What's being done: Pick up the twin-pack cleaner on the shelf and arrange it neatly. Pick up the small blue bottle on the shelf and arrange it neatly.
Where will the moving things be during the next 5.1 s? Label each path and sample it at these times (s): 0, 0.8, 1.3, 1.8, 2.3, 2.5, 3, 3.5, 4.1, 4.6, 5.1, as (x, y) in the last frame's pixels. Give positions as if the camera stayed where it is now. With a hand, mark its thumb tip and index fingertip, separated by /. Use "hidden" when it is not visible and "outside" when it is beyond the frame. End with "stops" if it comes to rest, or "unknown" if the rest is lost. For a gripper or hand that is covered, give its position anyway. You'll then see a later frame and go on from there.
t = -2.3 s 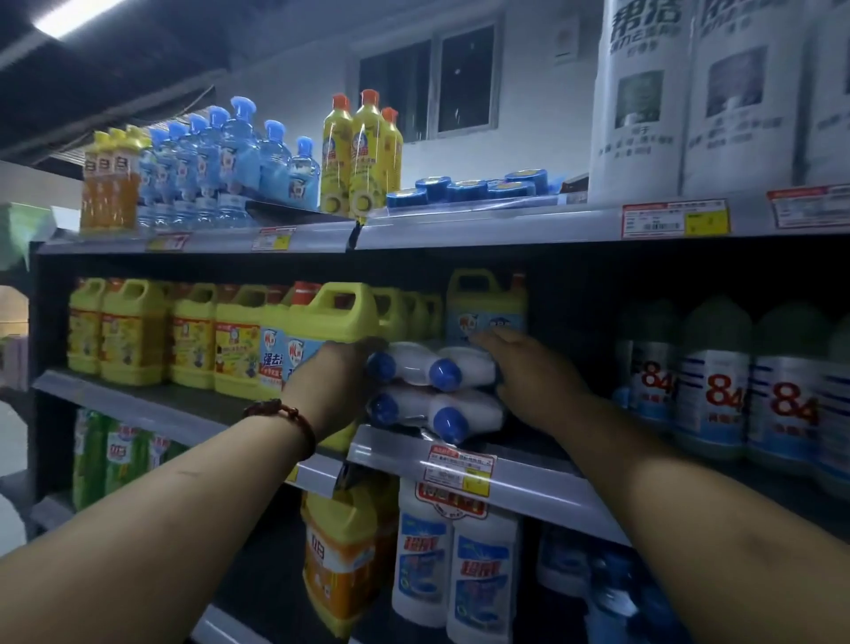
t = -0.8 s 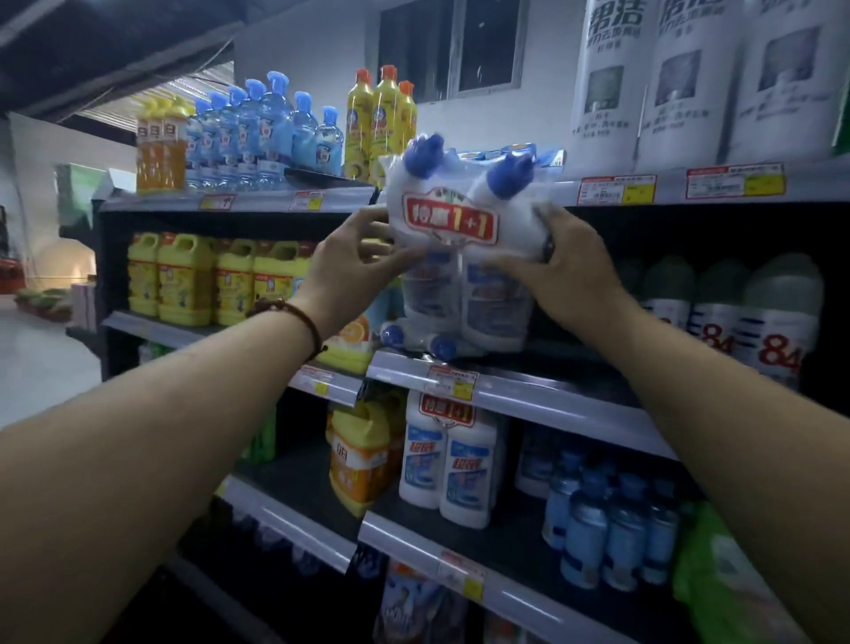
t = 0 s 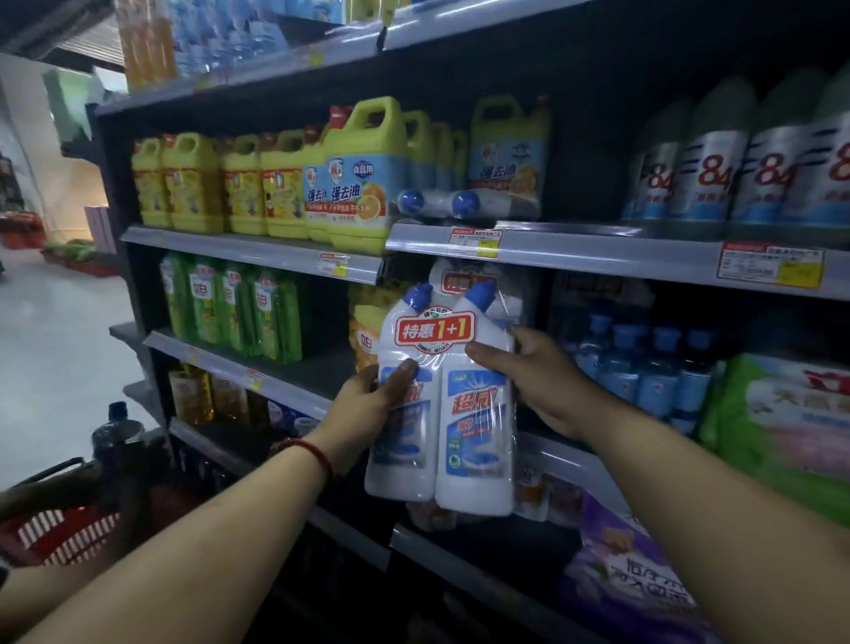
white twin-pack toilet cleaner: (444, 401) (478, 332) (470, 334) (463, 332) (471, 331) stops
small blue bottle: (619, 369) (619, 369) (619, 369) (619, 369) (619, 369) (619, 369) (619, 369) (619, 369) (611, 383) stops
left hand: (415, 363)/(415, 370) (451, 312)/(454, 308) (447, 388)/(439, 354) (439, 387)/(433, 366) (487, 399)/(471, 368) (534, 414)/(523, 363) (602, 414)/(580, 353) (586, 388)/(577, 362) (634, 424)/(593, 395) (639, 426)/(594, 397) (622, 427)/(598, 406)
right hand: (470, 348)/(470, 340) (504, 304)/(511, 292) (485, 386)/(504, 359) (480, 391)/(495, 385) (535, 402)/(548, 364) (587, 409)/(600, 356) (662, 421)/(680, 344) (653, 374)/(652, 336) (622, 340)/(628, 336) (653, 348)/(623, 319) (642, 376)/(674, 325)

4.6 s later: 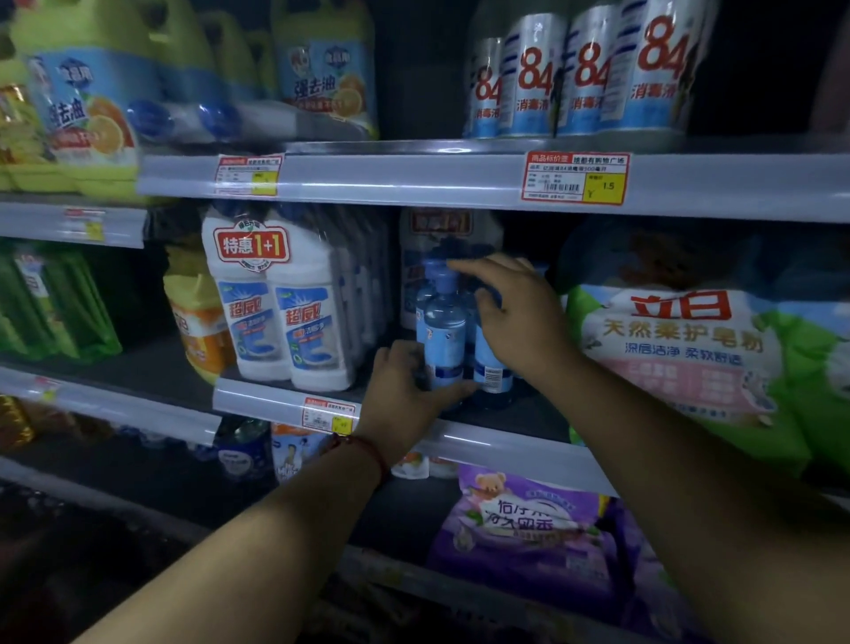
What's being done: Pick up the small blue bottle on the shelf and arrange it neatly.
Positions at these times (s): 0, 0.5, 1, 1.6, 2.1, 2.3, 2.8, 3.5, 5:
small blue bottle: (445, 335) (449, 340) (445, 340) (440, 339) (440, 337) (439, 336) (430, 336) (316, 33) (385, 73)
small blue bottle: (491, 352) (496, 339) (489, 343) (485, 342) (484, 341) (483, 341) (479, 340) (475, 50) (426, 70)
left hand: (477, 381)/(437, 353) (463, 385)/(442, 363) (455, 391)/(435, 363) (458, 391)/(437, 359) (453, 390)/(435, 362) (448, 391)/(434, 363) (441, 390)/(428, 352) (338, 73)/(330, 57) (391, 107)/(363, 84)
right hand: (486, 292)/(453, 261) (477, 325)/(505, 263) (484, 375)/(488, 333) (468, 385)/(478, 336) (471, 381)/(479, 337) (459, 379)/(484, 342) (461, 389)/(471, 344) (437, 82)/(449, 52) (409, 90)/(419, 34)

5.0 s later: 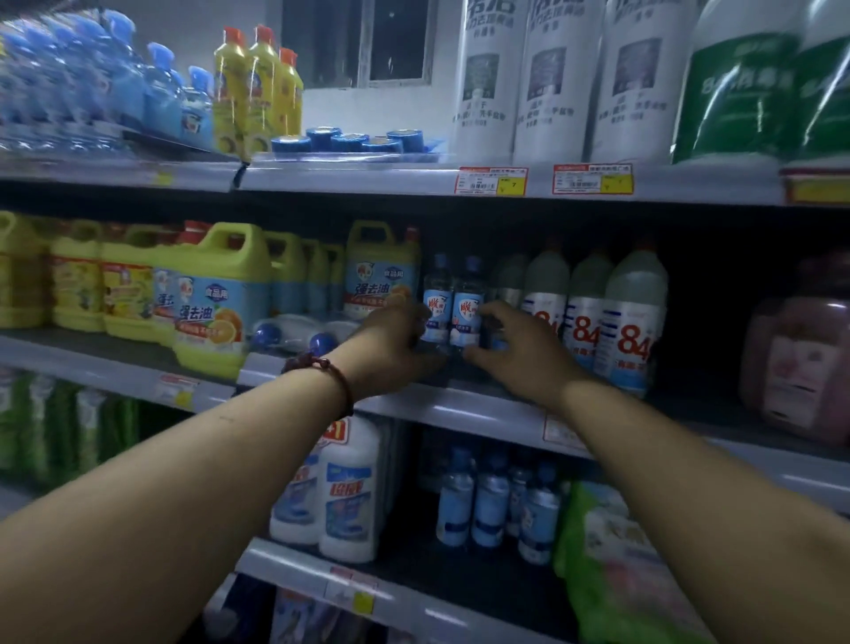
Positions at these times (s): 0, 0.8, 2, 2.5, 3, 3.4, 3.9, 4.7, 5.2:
small blue bottle: (454, 499) (455, 497) (443, 496) (443, 496) (444, 498) (429, 519) (403, 334) (435, 305) (437, 303)
small blue bottle: (490, 502) (490, 509) (481, 503) (480, 502) (479, 508) (485, 532) (517, 365) (472, 309) (472, 310)
left hand: (450, 360)/(427, 332) (463, 542)/(435, 510) (456, 542)/(433, 501) (459, 536)/(438, 508) (456, 535)/(440, 510) (431, 558)/(423, 527) (433, 380)/(416, 366) (435, 339)/(426, 312) (435, 344)/(422, 328)
right hand: (463, 350)/(471, 310) (488, 538)/(501, 525) (467, 536)/(492, 528) (465, 537)/(485, 529) (464, 536)/(488, 535) (472, 565)/(481, 523) (493, 384)/(509, 386) (457, 343)/(474, 330) (458, 345)/(472, 331)

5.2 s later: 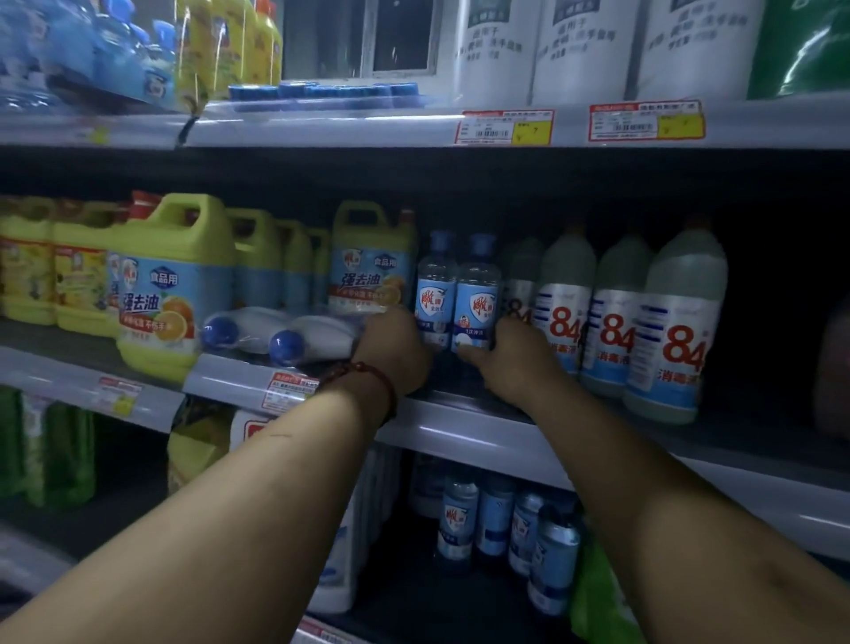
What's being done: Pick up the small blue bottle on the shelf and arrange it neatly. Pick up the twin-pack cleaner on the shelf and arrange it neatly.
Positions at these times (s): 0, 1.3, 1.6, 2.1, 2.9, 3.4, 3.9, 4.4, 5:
small blue bottle: (457, 513) (457, 513) (457, 513) (463, 516) (512, 534) (510, 538) (509, 545) (508, 554) (508, 554)
left hand: (431, 343)/(416, 325) (375, 529)/(382, 513) (437, 544)/(424, 516) (459, 487)/(475, 493) (486, 523)/(507, 553) (486, 544)/(493, 560) (384, 579)/(386, 515) (212, 371)/(218, 323) (225, 335)/(234, 300)
right hand: (458, 346)/(476, 328) (408, 494)/(405, 480) (474, 558)/(485, 523) (488, 577)/(506, 528) (488, 570)/(525, 551) (493, 573)/(530, 542) (459, 604)/(468, 529) (363, 370)/(352, 324) (336, 355)/(295, 313)

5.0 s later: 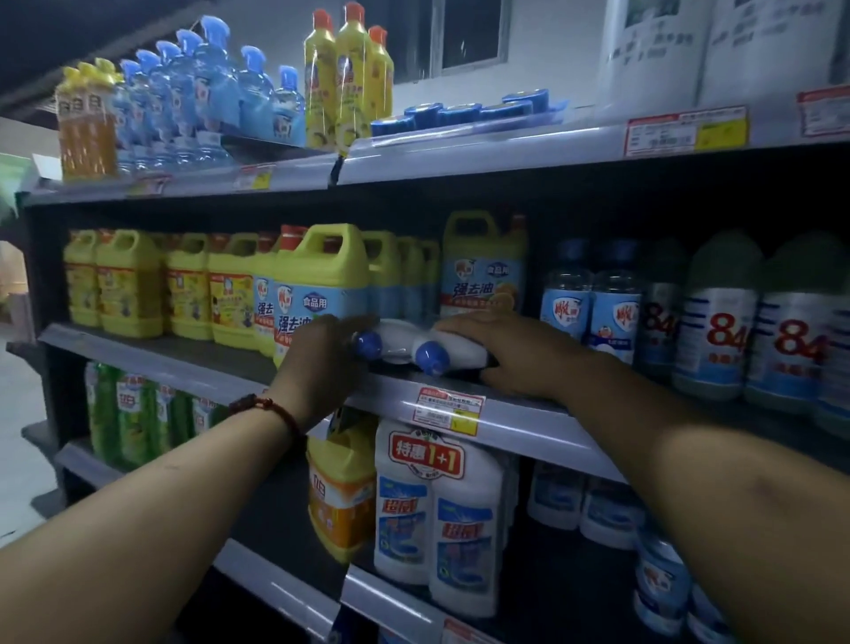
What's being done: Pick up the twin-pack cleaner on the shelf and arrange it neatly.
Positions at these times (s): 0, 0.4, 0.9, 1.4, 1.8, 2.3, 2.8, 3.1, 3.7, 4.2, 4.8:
white twin-pack toilet cleaner: (418, 345) (432, 298) (422, 237) (456, 540) outside (602, 575) (594, 556) (592, 540) (582, 522) (574, 518) (574, 518)
small blue bottle: (711, 613) (711, 613) (711, 613) (711, 613) (711, 613) (711, 613) (711, 613) (711, 613) (711, 613) (711, 613) (746, 598)
left hand: (369, 352)/(374, 318) (409, 308)/(376, 264) (394, 267)/(360, 211) (414, 502)/(394, 455) outside (583, 515)/(561, 515) (589, 593)/(555, 545) (581, 642)/(560, 582) (586, 611)/(561, 597) (622, 638)/(632, 622) (682, 626)/(631, 544)
right hand: (474, 370)/(434, 330) (471, 303)/(465, 258) (457, 184)/(472, 123) (486, 500)/(529, 421) outside (636, 578)/(654, 584) (611, 616)/(650, 572) (597, 616)/(652, 596) (589, 580)/(614, 586) (680, 602)/(695, 596) (693, 602)/(754, 565)

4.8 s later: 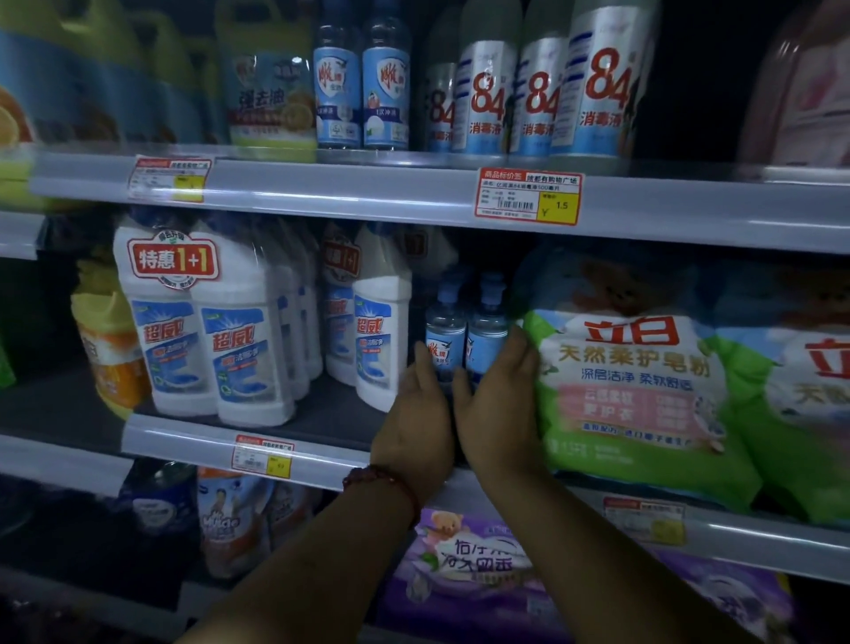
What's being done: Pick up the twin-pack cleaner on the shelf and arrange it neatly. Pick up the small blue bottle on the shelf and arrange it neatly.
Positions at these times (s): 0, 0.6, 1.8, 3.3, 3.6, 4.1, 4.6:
small blue bottle: (445, 339) (442, 352) (426, 339) (227, 79) (245, 88) (255, 95) (264, 97)
small blue bottle: (487, 337) (486, 348) (484, 352) (263, 73) (275, 81) (277, 85) (292, 88)
left hand: (456, 389)/(421, 336) (457, 399)/(426, 384) (433, 387)/(418, 348) (248, 127)/(243, 125) (260, 142)/(246, 138) (250, 144)/(234, 142) (261, 147)/(245, 146)
right hand: (463, 366)/(511, 327) (478, 374)/(490, 341) (466, 390)/(479, 350) (244, 98)/(278, 83) (256, 128)/(291, 114) (260, 136)/(298, 122) (280, 145)/(303, 121)

